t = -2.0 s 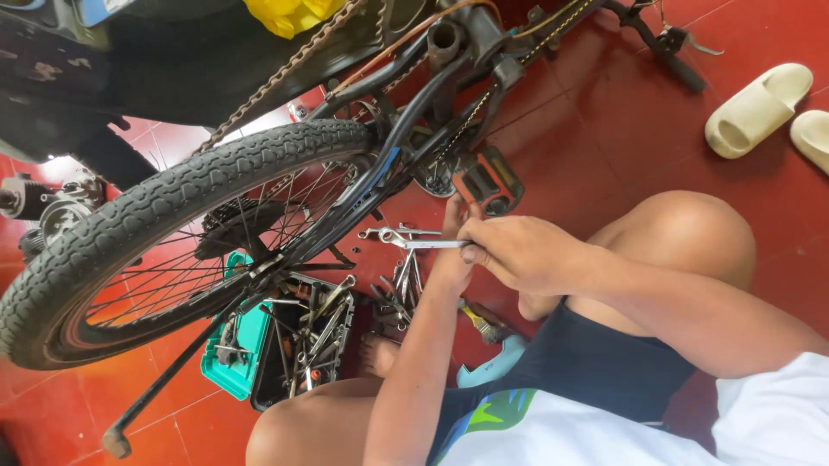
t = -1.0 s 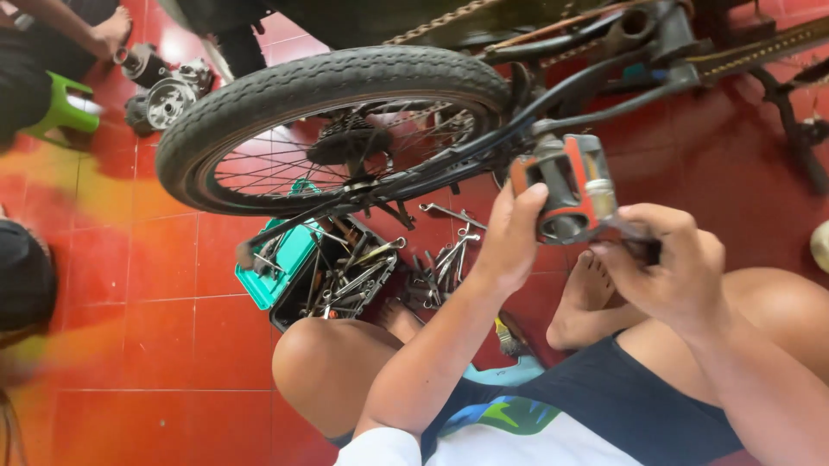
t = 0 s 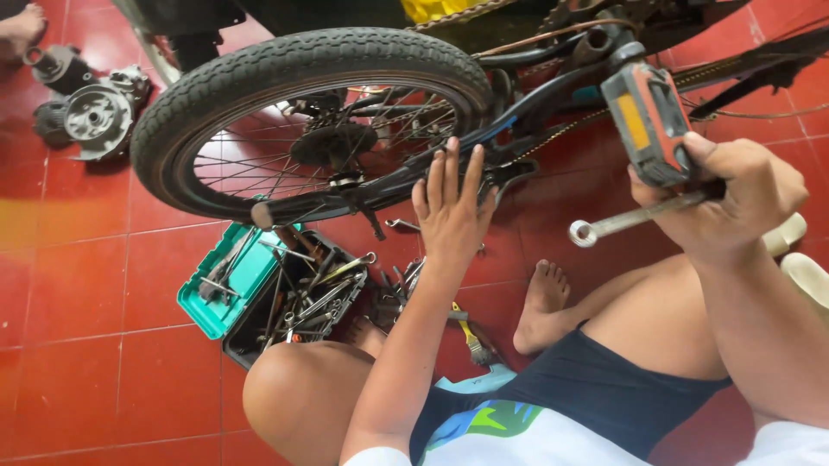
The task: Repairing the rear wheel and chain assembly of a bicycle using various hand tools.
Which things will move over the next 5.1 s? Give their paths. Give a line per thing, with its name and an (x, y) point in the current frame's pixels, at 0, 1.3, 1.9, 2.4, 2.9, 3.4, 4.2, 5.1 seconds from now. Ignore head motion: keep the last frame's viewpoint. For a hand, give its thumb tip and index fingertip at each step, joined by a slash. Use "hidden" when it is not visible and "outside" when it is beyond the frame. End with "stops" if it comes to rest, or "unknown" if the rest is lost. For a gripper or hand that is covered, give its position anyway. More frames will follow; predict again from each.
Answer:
silver offset ring wrench: (640, 216) (567, 250) (510, 248) (514, 255) (497, 195) (494, 196) (483, 196) hidden
black and blue bicycle: (486, 135) (497, 140) (485, 143) (500, 146) (486, 148) (480, 151) (487, 146) (485, 144)
orange and black bicycle pedal: (649, 124) (618, 168) (528, 197) (532, 203) stops
left hand: (492, 184)/(473, 147) (460, 156)/(468, 139) (452, 206)/(458, 191) (435, 200)/(433, 186) (426, 192)/(421, 179) (426, 190)/(419, 180) (425, 188)/(420, 176) (433, 188)/(419, 176)
right hand: (634, 160)/(700, 150) (598, 180)/(628, 115) (504, 223)/(520, 187) (515, 275)/(523, 269) (505, 208)/(498, 213) (492, 207)/(497, 214) (488, 204)/(496, 223) (468, 189)/(471, 201)

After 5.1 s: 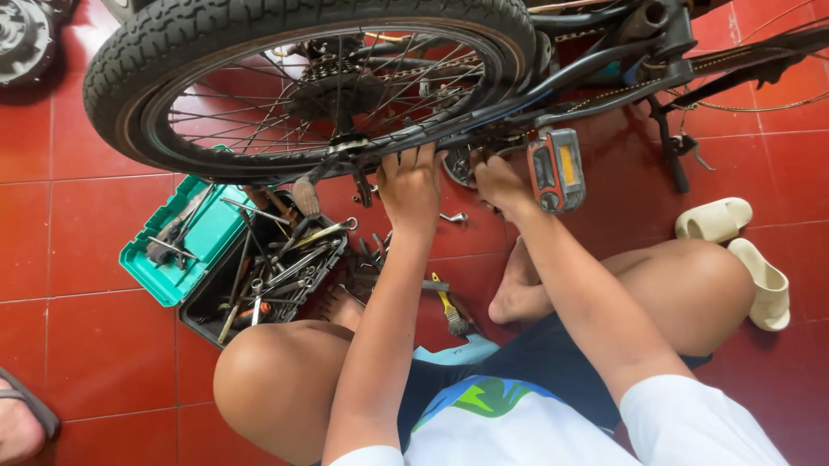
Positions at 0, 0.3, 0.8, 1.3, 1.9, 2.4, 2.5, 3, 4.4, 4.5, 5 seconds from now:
silver offset ring wrench: hidden hidden hidden hidden (508, 175) (490, 169) (489, 174) (483, 172) (439, 272) (440, 263) (460, 267)
left hand: (444, 152)/(431, 137) (444, 151)/(431, 136) (445, 152)/(431, 137) (445, 153)/(431, 137) (448, 152)/(435, 136) (450, 154)/(435, 137) (450, 154)/(434, 138) (442, 156)/(432, 141) (457, 164)/(446, 133) (456, 165)/(444, 134) (451, 167)/(442, 136)
right hand: (473, 158)/(471, 172) (473, 154)/(469, 186) (478, 165)/(479, 175) (484, 167)/(478, 189) (502, 182)/(510, 193) (485, 162)/(492, 187) (487, 169)/(499, 193) (483, 161)/(480, 151) (444, 281)/(448, 275) (447, 263)/(451, 259) (563, 183)/(558, 179)

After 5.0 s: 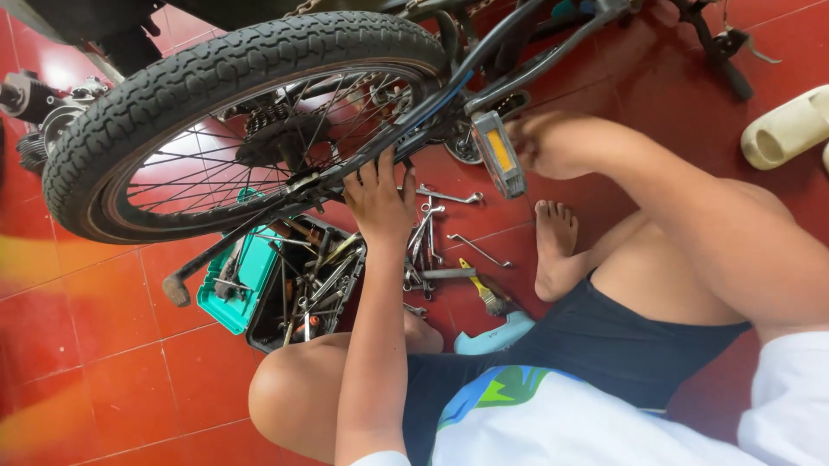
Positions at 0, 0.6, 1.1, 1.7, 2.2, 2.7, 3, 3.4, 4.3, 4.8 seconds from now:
black and blue bicycle: (434, 106) (432, 112) (440, 114) (442, 109) (453, 100) (447, 101) (449, 101) (453, 95) (437, 110) (440, 108)
orange and black bicycle pedal: (499, 155) (511, 141) (588, 112) (690, 73) (751, 50) (737, 38) (714, 18) (661, 59) (513, 157) (508, 157)
left hand: (412, 170)/(391, 144) (412, 192)/(393, 147) (417, 192)/(391, 148) (400, 183)/(374, 141) (402, 183)/(379, 149) (401, 174)/(383, 153) (386, 169)/(383, 158) (383, 175)/(382, 150) (388, 169)/(379, 163) (387, 169)/(380, 160)
right hand: (521, 160)/(523, 154) (534, 110)/(525, 98) (469, 188)/(446, 135) (717, 94)/(701, 42) (771, 116)/(768, 100) (760, 45)/(746, 59) (723, 79)/(700, 97) (635, 93)/(668, 27) (505, 172)/(505, 152) (501, 163)/(512, 124)

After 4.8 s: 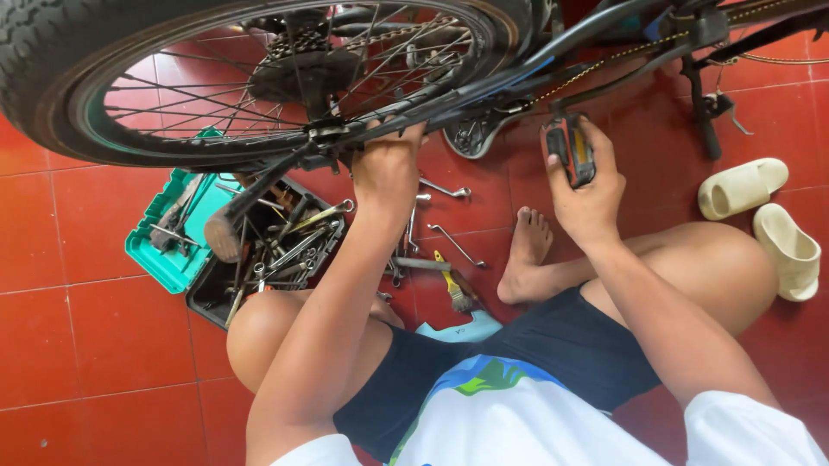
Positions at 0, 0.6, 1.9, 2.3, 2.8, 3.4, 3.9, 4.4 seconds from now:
black and blue bicycle: (499, 84) (502, 88) (446, 98) (425, 113) (414, 93) (416, 111) (437, 94) (474, 88)
black bicycle kickstand: (259, 190) (259, 190) (265, 192) (271, 192) (288, 203) (290, 196) (256, 197) (269, 191)
silver open-end wrench: (386, 289) (386, 289) (386, 289) (386, 289) (381, 268) (412, 271) (414, 270) (415, 278)
left hand: (424, 138)/(420, 127) (429, 143)/(417, 129) (292, 187)/(270, 165) (299, 186)/(274, 159) (310, 196)/(274, 160) (317, 187)/(282, 159) (297, 166)/(288, 160) (292, 166)/(286, 168)
right hand: (551, 157)/(581, 118) (503, 188)/(523, 153) (443, 252)/(446, 247) (419, 250)/(418, 240) (412, 287)/(397, 276) (439, 269)/(442, 261) (443, 260)/(448, 256) (435, 275)/(437, 270)

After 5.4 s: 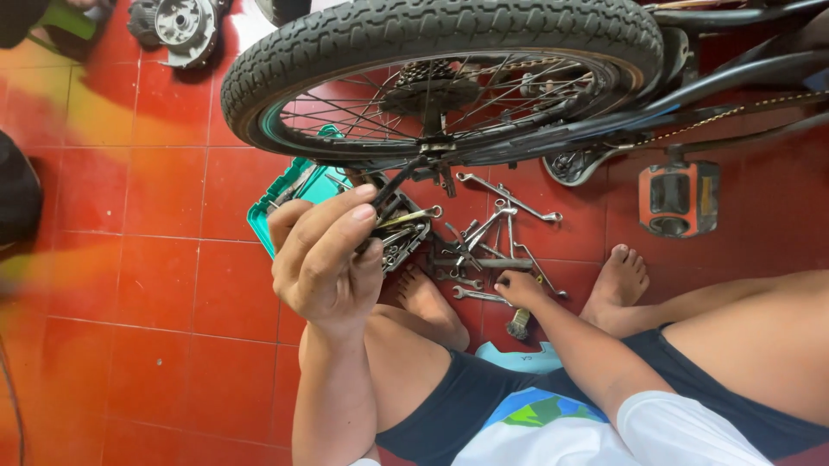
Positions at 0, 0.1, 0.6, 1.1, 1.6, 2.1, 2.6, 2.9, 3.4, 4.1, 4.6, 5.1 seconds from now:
black and blue bicycle: (628, 118) (645, 111) (690, 121) (714, 83) (711, 82) (669, 102) (665, 105) (652, 107) stops
black bicycle kickstand: (386, 192) (389, 190) (410, 205) (439, 174) (462, 170) (350, 194) (334, 183) (354, 178) (362, 172) (355, 162) stops
left hand: (388, 247)/(376, 216) (384, 245)/(375, 212) (393, 275)/(367, 219) (405, 253)/(361, 229) (396, 265)/(381, 246) (256, 263)/(239, 227) (237, 214)/(254, 198) (287, 198)/(305, 198) (310, 180)/(303, 170) (445, 184)/(441, 186) (447, 177)/(455, 190) (446, 176)/(436, 193)
right hand: (498, 287)/(499, 283) (495, 275)/(495, 272) (529, 209)/(525, 191) (821, 43)/outside (668, 116)/(698, 77) (671, 102)/(696, 77) (675, 106)/(695, 81) (662, 105)/(681, 82) (664, 107)/(681, 80) (663, 94)/(681, 69) stops

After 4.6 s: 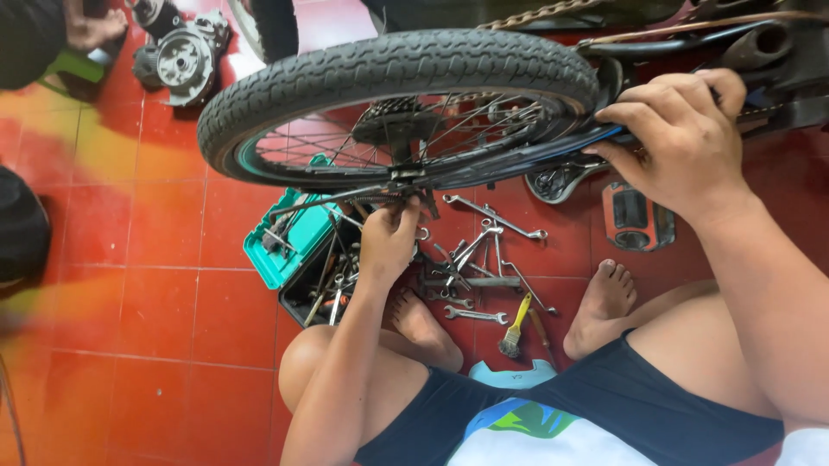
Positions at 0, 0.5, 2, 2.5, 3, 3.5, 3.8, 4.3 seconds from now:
black and blue bicycle: (589, 137) (587, 137) (540, 160) (538, 152) (567, 154) stops
left hand: (414, 204)/(424, 215) (413, 203)/(408, 218) (388, 193)/(397, 201) (391, 193)/(391, 204) (403, 194)/(390, 209) (403, 195)/(393, 210) (403, 197)/(396, 210) (400, 197)/(391, 217)
right hand: (596, 136)/(607, 114) (599, 136)/(606, 114) (588, 157)/(604, 131) (581, 154)/(600, 126) (554, 165)/(612, 137) (554, 150)/(608, 134) (553, 151)/(610, 135) (551, 155)/(604, 139)

